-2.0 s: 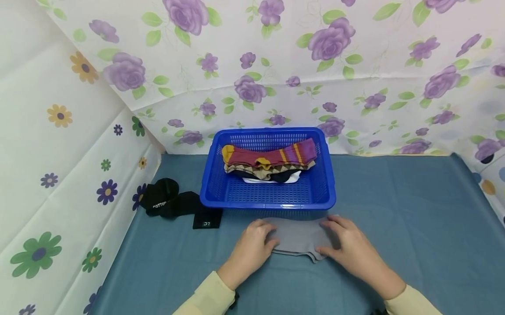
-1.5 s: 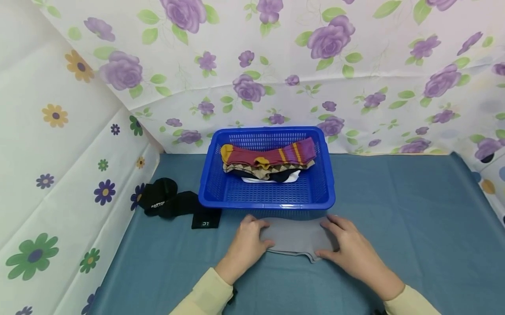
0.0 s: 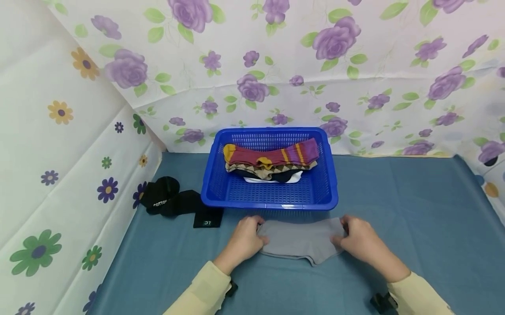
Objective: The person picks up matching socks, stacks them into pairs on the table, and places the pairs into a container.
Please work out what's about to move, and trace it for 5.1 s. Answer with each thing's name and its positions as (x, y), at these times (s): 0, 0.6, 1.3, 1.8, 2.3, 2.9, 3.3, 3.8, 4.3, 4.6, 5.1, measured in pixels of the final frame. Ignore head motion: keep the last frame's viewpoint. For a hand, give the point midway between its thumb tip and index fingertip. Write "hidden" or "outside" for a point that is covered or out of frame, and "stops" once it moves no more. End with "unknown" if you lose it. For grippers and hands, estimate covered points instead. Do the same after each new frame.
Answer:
pair of gray socks: (300, 240) (302, 242) (288, 172) (272, 149) (270, 152) (271, 157) stops
left hand: (263, 228) (265, 233) (245, 166) (238, 145) (235, 147) (236, 152) (239, 154) (241, 155) (242, 150) (251, 178) (273, 229)
right hand: (331, 232) (330, 233) (320, 171) (302, 146) (295, 147) (299, 147) (295, 149) (294, 155) (311, 156) (325, 183) (335, 221)

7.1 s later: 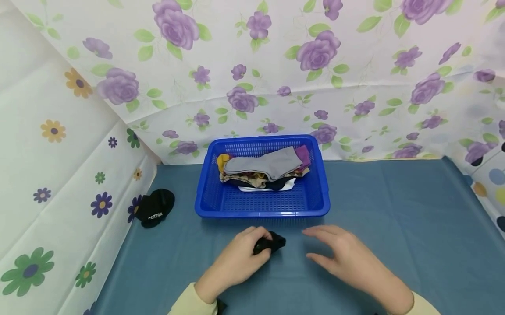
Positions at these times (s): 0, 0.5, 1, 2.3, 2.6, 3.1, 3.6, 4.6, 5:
black ankle sock: (269, 242) (287, 239) (292, 233) (301, 233) (301, 240) (303, 244) (301, 259) (295, 249) (296, 250)
left hand: (269, 242) (289, 221) (298, 232) (280, 233) (269, 241) (258, 232) (266, 257) (256, 233) (265, 245)
right hand: (300, 241) (295, 229) (292, 221) (313, 215) (320, 232) (334, 237) (333, 257) (323, 232) (316, 250)

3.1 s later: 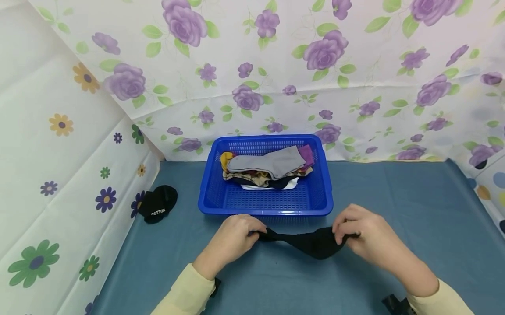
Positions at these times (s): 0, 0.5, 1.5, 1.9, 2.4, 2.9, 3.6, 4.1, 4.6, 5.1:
black ankle sock: (306, 242) (303, 256) (297, 245) (297, 245) (296, 246) (300, 252) stops
black ankle sock: (158, 203) (158, 203) (158, 203) (158, 203) (158, 203) (158, 203) (158, 203) (158, 203) (170, 194) (185, 214)
left hand: (261, 230) (269, 256) (259, 231) (268, 244) (265, 244) (260, 231) (216, 208) (172, 188) (177, 189) (185, 206)
right hand: (338, 236) (335, 256) (326, 232) (319, 249) (318, 248) (329, 225) (344, 216) (345, 215) (342, 219) (336, 222)

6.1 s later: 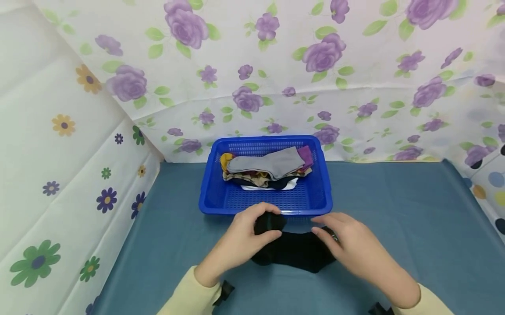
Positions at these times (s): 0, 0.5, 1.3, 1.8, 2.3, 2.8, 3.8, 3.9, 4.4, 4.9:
black ankle sock: (269, 226) (294, 233) (301, 226) (308, 230) (303, 220) (294, 223) (298, 213) (298, 216) (300, 231) (298, 244)
left hand: (278, 221) (297, 217) (290, 206) (303, 212) (297, 204) (276, 199) (260, 206) (260, 209) (265, 227) (264, 236)
right hand: (307, 225) (297, 219) (306, 212) (290, 222) (292, 221) (305, 224) (333, 203) (334, 202) (342, 223) (327, 234)

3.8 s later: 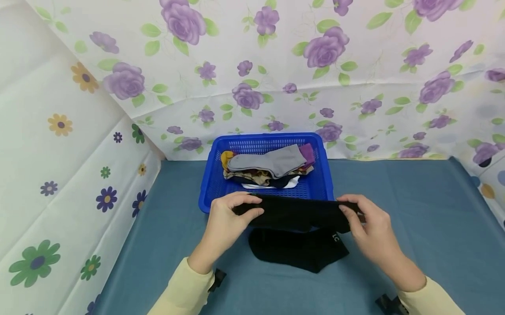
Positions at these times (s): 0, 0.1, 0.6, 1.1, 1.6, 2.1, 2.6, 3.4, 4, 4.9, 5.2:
black ankle sock: (298, 214) (298, 217) (300, 233) (299, 245) (299, 246) (296, 244) (295, 246) (294, 247) (296, 247) stops
left hand: (260, 206) (260, 209) (265, 227) (264, 236) (263, 234) (262, 232) (270, 237) (270, 245) (256, 226) (259, 230) (260, 233)
right hand: (334, 203) (336, 202) (344, 224) (329, 234) (324, 235) (324, 240) (308, 238) (304, 250) (327, 230) (322, 237) (321, 235)

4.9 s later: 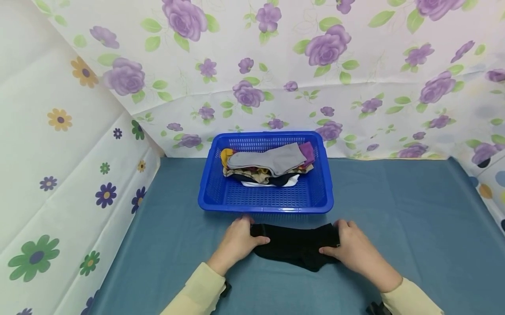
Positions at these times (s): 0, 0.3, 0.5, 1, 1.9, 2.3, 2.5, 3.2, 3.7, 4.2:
black ankle sock: (297, 245) (297, 245) (297, 246) (297, 253) (296, 233) (287, 193) (281, 173) (270, 155) (267, 152) (268, 156)
left hand: (258, 228) (260, 231) (260, 233) (261, 242) (258, 223) (246, 186) (242, 168) (239, 148) stops
right hand: (321, 235) (320, 233) (319, 235) (320, 245) (322, 230) (318, 192) (313, 175) (298, 152) (293, 146) (294, 148)

